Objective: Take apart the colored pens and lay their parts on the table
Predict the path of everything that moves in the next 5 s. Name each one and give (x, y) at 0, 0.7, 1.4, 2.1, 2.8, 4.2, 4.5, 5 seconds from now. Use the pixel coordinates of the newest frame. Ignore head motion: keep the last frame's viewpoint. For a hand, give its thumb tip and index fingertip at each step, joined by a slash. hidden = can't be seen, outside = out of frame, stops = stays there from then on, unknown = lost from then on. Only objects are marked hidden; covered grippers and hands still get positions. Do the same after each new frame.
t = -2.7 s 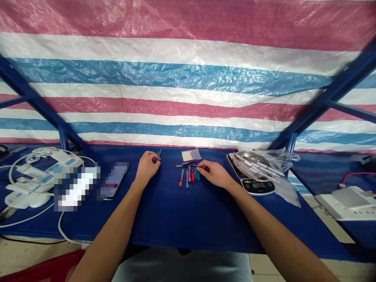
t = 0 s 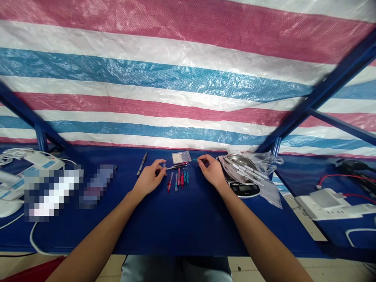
blue pen (clear barrel with blue end): (163, 168) (166, 185) stops
gray pen (clear barrel with gray end): (142, 164) (144, 162) (178, 172) (177, 171) (162, 165) (163, 179) (165, 182) (165, 182)
blue pen grip section: (199, 160) (190, 178) stops
gray pen grip section: hidden hidden hidden (187, 168) (194, 162) (200, 163) (193, 178) (193, 179)
left hand: (166, 169)/(167, 163) (145, 164)/(143, 153) (173, 177)/(177, 174) (172, 175)/(175, 172) (164, 166)/(164, 166) (168, 178)/(172, 167) (157, 166)/(158, 160) (169, 169)/(174, 165)
right hand: (199, 161)/(198, 160) (191, 169)/(192, 170) (186, 171)/(186, 172) (186, 173)/(186, 169) (194, 164)/(193, 162) (200, 162)/(201, 163) (193, 177)/(195, 177) (193, 167)/(191, 163)

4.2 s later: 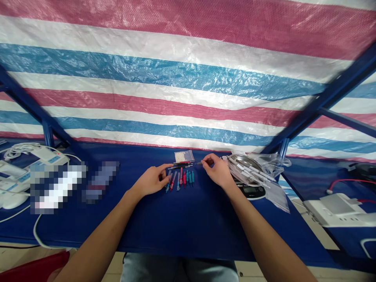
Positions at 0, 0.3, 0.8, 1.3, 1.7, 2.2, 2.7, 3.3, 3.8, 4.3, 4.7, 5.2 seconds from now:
gray pen grip section: (203, 162) (196, 177) (195, 178) (195, 178) (195, 178) (195, 178) (195, 178) (195, 177) (196, 177) (196, 161) stops
red ink refill: hidden hidden hidden (186, 162) (184, 162) (190, 162) (191, 162) (175, 158) (173, 155) (179, 164) stops
left hand: (170, 177)/(175, 166) (159, 164)/(160, 158) (171, 168)/(176, 164) (176, 166)/(176, 162) (173, 166)/(176, 166) (173, 166)/(175, 163) (172, 164)/(174, 162) (177, 162)/(180, 162) (171, 157)/(173, 155) (176, 167)/(185, 163) stops
right hand: (203, 161)/(204, 162) (195, 176)/(198, 177) (196, 166)/(194, 162) (195, 165)/(192, 165) (196, 166)/(193, 167) (202, 166)/(199, 167) (201, 165)/(198, 165) (186, 176)/(184, 176) (192, 187)/(193, 172) (198, 167)/(196, 158) (200, 164)/(196, 159) (202, 163)/(196, 158)

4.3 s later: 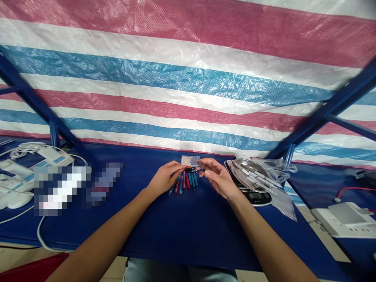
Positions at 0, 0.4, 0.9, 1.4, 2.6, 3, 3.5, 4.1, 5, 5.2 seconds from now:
gray pen grip section: (201, 165) (202, 166) (203, 165) (204, 166) (204, 169) (196, 173) (194, 172) stops
red ink refill: (184, 168) (186, 168) (187, 168) (187, 168) (182, 159) (174, 156) (184, 168) hidden hidden hidden
left hand: (181, 171)/(190, 167) (181, 171)/(189, 167) (181, 171)/(189, 168) (182, 171)/(190, 169) (181, 165)/(181, 164) (177, 161)/(176, 160) (188, 176)/(183, 155) (188, 189)/(188, 175) (188, 193)/(186, 178) (188, 192)/(186, 179)
right hand: (204, 171)/(202, 162) (207, 168)/(202, 163) (208, 167)/(202, 162) (209, 168)/(203, 162) (200, 170)/(199, 169) (194, 179)/(193, 174) (196, 177)/(185, 168) (198, 169)/(193, 168) stops

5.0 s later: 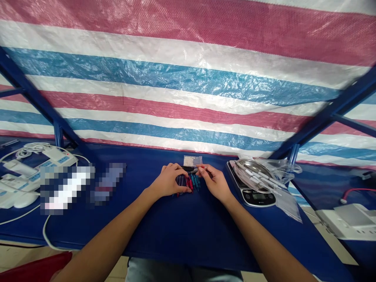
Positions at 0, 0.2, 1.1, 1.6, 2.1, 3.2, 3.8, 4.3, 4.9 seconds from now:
red ink refill: hidden hidden (190, 169) (191, 170) (195, 170) (180, 161) (186, 166) (189, 168) (193, 168)
clear pen barrel with red end: (187, 182) (187, 182) (183, 179) (181, 174) hidden hidden hidden hidden hidden
red pen grip section: (190, 184) (190, 184) (190, 184) (190, 184) (190, 184) (186, 186) (193, 165) (195, 167) (200, 166)
left hand: (191, 193)/(188, 178) (191, 192)/(189, 179) (190, 173)/(190, 167) (192, 173)/(193, 171) (192, 175)/(194, 172) (182, 162)/(184, 160) (184, 168)/(189, 168) (185, 169)/(189, 170) (187, 171)/(191, 171)
right hand: (201, 168)/(196, 167) (200, 169)/(195, 169) (211, 164)/(203, 166) (213, 163)/(205, 164) (205, 166)/(202, 166) (185, 199)/(181, 184) (198, 172)/(199, 162) (201, 171)/(196, 165) (211, 162)/(199, 166)

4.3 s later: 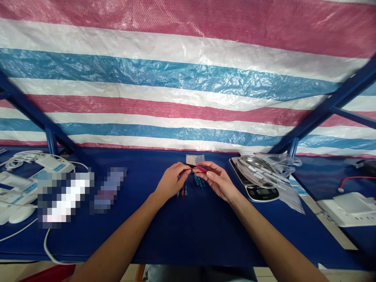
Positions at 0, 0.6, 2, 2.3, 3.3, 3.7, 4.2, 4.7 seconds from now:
clear pen barrel with red end: hidden hidden (216, 185) (212, 178) (209, 173) (210, 179) (171, 169) (183, 174)
red pen grip section: (201, 168) (206, 167) (199, 175) (203, 170) (203, 169) (198, 168) (167, 162) (175, 163)
left hand: (189, 171)/(193, 170) (192, 172)/(195, 172) (193, 178)/(197, 173) (191, 172)/(188, 166) (190, 167)/(187, 164) (192, 176)/(192, 167) (167, 168)/(166, 162) (182, 175)/(182, 172)
right hand: (206, 172)/(201, 165) (215, 162)/(204, 166) (203, 176)/(201, 178) (207, 168)/(206, 177) (207, 169)/(204, 168) (203, 172)/(199, 167) (203, 172)/(200, 170) (203, 171)/(200, 170)

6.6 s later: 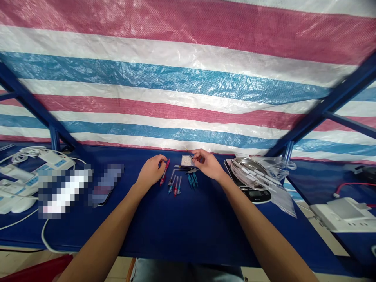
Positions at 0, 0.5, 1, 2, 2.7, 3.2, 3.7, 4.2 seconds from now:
blue ink refill: (192, 155) (195, 163) (188, 165) (187, 164) (168, 152) (173, 157) (182, 165) (173, 155)
clear pen barrel with blue end: (179, 185) (179, 185) (179, 185) (179, 185) (179, 185) (181, 188) (191, 167) (179, 188)
left hand: (163, 162)/(168, 161) (181, 195)/(182, 179) (180, 193)/(171, 180) (184, 195)/(175, 190) (176, 161)/(179, 156) (173, 159)/(178, 159) (179, 166)/(183, 170) (171, 159)/(175, 162)
right hand: (193, 160)/(191, 154) (194, 168)/(192, 163) (183, 166)/(184, 174) (184, 164)/(185, 172) (190, 190)/(187, 174) (180, 199)/(178, 181) (195, 169)/(189, 164) (187, 201)/(182, 178)

